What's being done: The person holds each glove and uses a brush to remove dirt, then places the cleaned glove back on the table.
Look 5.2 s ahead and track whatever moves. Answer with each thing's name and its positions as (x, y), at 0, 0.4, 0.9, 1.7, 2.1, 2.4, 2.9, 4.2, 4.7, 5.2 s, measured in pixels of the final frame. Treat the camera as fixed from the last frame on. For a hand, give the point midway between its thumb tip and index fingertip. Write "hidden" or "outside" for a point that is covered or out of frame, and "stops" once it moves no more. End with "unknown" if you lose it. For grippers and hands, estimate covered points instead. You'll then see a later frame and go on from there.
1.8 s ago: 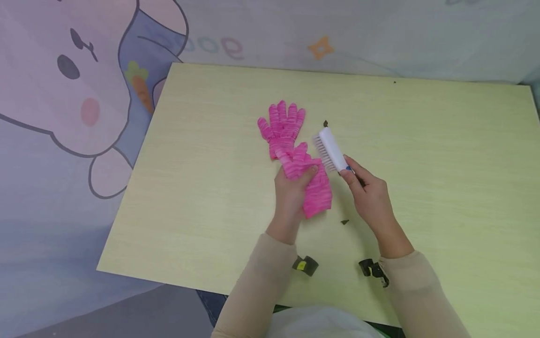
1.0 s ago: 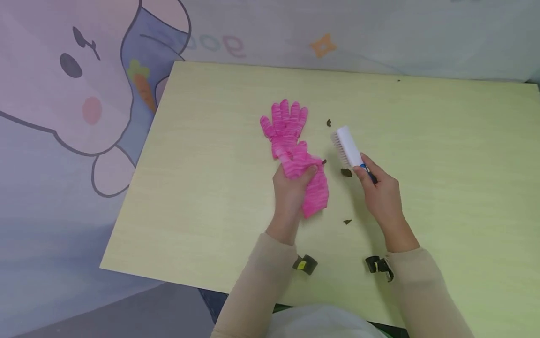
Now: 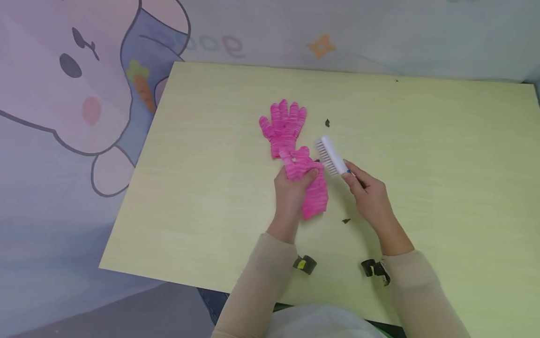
pink knit glove: (309, 180) (309, 179) (310, 179) (311, 179) (311, 178) (311, 177) (310, 176) (310, 176) (319, 176) (331, 186)
white brush with blue handle: (336, 161) (335, 162) (337, 161) (335, 159) (333, 156) (340, 148) (342, 146) (336, 154) (351, 167) (357, 158)
left hand: (308, 166) (307, 164) (308, 163) (310, 163) (312, 161) (311, 160) (310, 162) (310, 162) (311, 156) (325, 163)
right hand: (338, 168) (338, 170) (341, 168) (341, 164) (341, 161) (341, 157) (341, 155) (340, 162) (331, 182) unknown

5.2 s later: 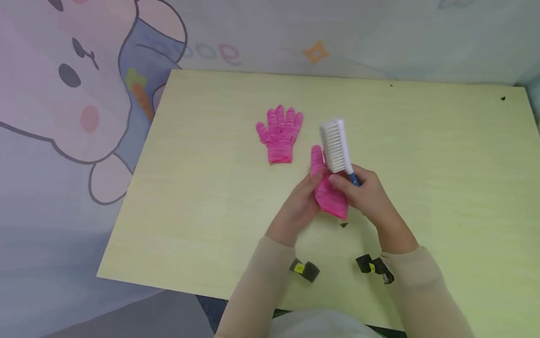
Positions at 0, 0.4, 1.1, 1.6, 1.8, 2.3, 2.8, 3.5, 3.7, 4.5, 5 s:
pink knit glove: (327, 190) (323, 175) (323, 185) (325, 189) (322, 189) (320, 186) (317, 181) stops
white brush with blue handle: (352, 162) (358, 153) (336, 172) (340, 160) (333, 167) (331, 162) (345, 156) (336, 159) (333, 159) (335, 157) (338, 155)
left hand: (321, 168) (317, 171) (312, 173) (312, 171) (309, 170) (306, 171) (302, 162) (301, 165) stops

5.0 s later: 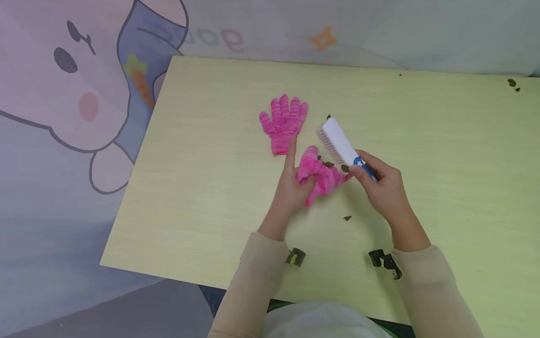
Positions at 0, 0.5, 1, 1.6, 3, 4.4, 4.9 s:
pink knit glove: (321, 176) (317, 174) (317, 181) (319, 183) (320, 184) (320, 185) (309, 178)
white brush with blue handle: (344, 148) (343, 148) (333, 157) (336, 156) (337, 158) (336, 159) (342, 155)

